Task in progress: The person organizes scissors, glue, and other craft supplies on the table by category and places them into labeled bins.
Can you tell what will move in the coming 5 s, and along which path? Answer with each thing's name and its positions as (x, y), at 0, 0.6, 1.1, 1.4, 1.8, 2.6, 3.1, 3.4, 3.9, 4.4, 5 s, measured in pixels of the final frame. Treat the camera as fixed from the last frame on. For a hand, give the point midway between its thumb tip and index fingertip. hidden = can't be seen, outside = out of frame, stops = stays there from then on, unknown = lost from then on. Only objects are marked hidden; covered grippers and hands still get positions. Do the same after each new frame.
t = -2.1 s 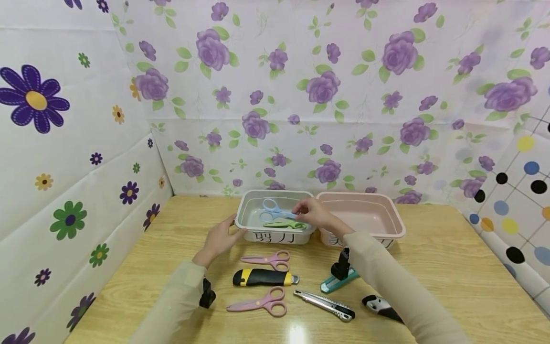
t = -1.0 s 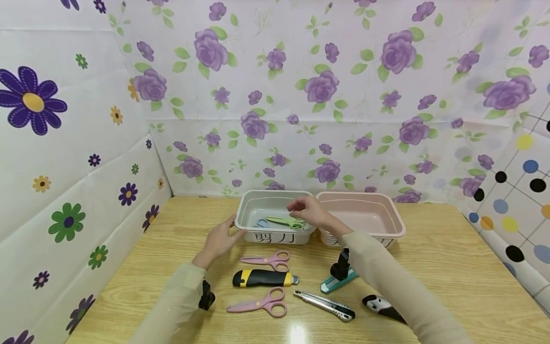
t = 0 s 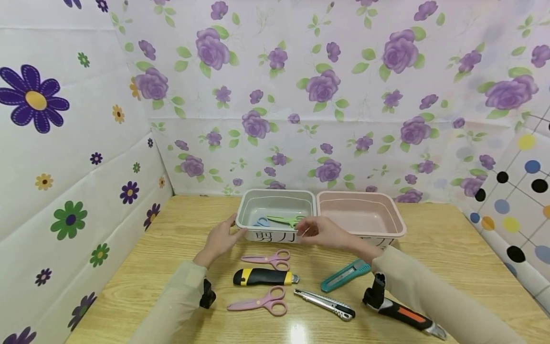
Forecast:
small pink scissors: (271, 260) (271, 260) (271, 260) (271, 260) (271, 260) (272, 260) (273, 260) (274, 259) (278, 259) (282, 259) (288, 254)
right hand: (293, 234) (288, 252) (283, 252) (282, 252) (281, 253) (281, 256) (284, 254) (285, 253) (286, 251) (289, 250) (294, 246)

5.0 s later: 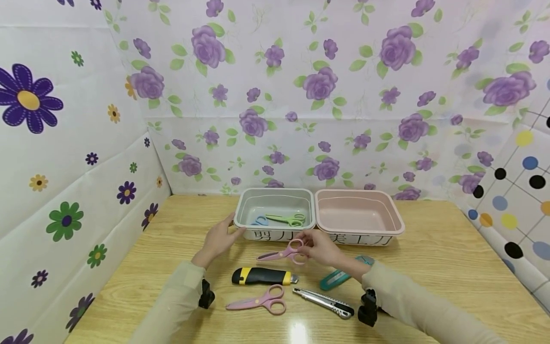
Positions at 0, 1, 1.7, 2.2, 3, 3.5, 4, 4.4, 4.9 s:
small pink scissors: (286, 253) (298, 229) (302, 215) (300, 210) (298, 206) (296, 205) (290, 209) (286, 214) (284, 224)
right hand: (292, 244) (305, 220) (310, 208) (308, 201) (306, 198) (302, 198) (295, 199) (291, 201) (292, 197)

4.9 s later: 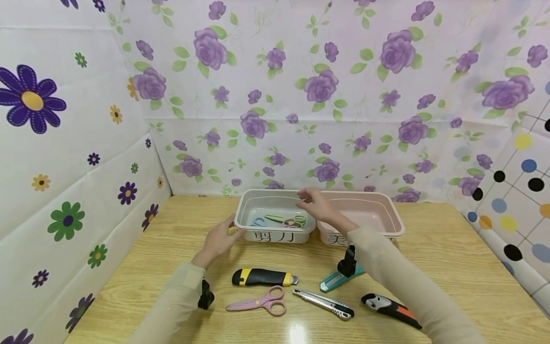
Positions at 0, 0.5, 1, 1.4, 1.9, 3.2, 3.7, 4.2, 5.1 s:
right hand: (293, 198) (286, 221) (281, 259) (279, 278) (275, 287) (270, 300) (271, 300) (271, 302) (268, 296)

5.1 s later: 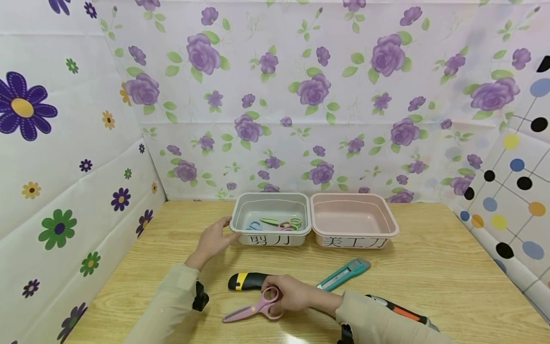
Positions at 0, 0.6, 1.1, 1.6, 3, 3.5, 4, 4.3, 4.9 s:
large pink scissors: (257, 309) (264, 300) (273, 274) (280, 240) (290, 215) (287, 214) (278, 219) (276, 221) (275, 224)
right hand: (264, 300) (268, 286) (276, 260) (281, 229) (293, 205) (287, 204) (277, 210) stops

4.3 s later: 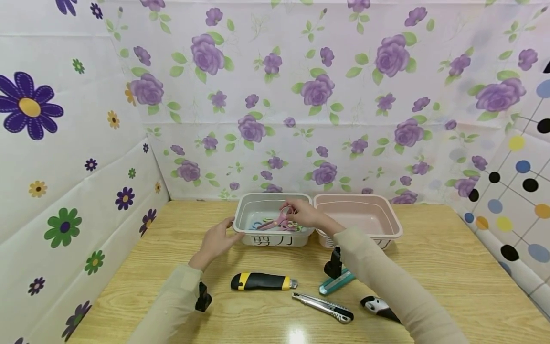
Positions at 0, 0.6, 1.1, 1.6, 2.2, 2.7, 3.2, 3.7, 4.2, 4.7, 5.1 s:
black and orange utility knife: (389, 314) (389, 314) (389, 314) (389, 314) (389, 314) (389, 314) (402, 314) (401, 313) (399, 306) (400, 301) (401, 292)
right hand: (279, 212) (277, 213) (285, 203) (305, 204) (327, 227) (359, 262) (380, 298) (380, 304) (378, 299) (378, 294) (380, 285)

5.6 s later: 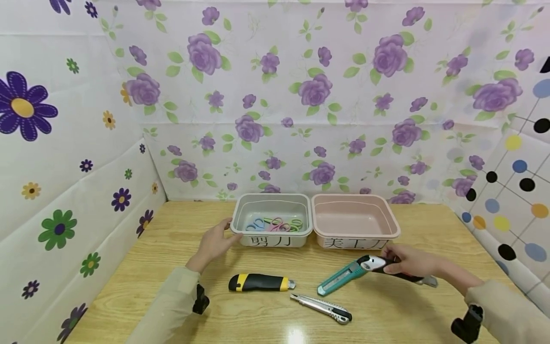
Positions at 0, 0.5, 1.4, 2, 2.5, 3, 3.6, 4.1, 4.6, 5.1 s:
black and orange utility knife: (396, 269) (388, 243) (371, 218) (362, 218) (357, 220) (355, 223) (351, 228) (349, 235) stops
right hand: (377, 262) (370, 237) (355, 214) (346, 214) (341, 217) (339, 219) (336, 224) (340, 213) (341, 225) (343, 263)

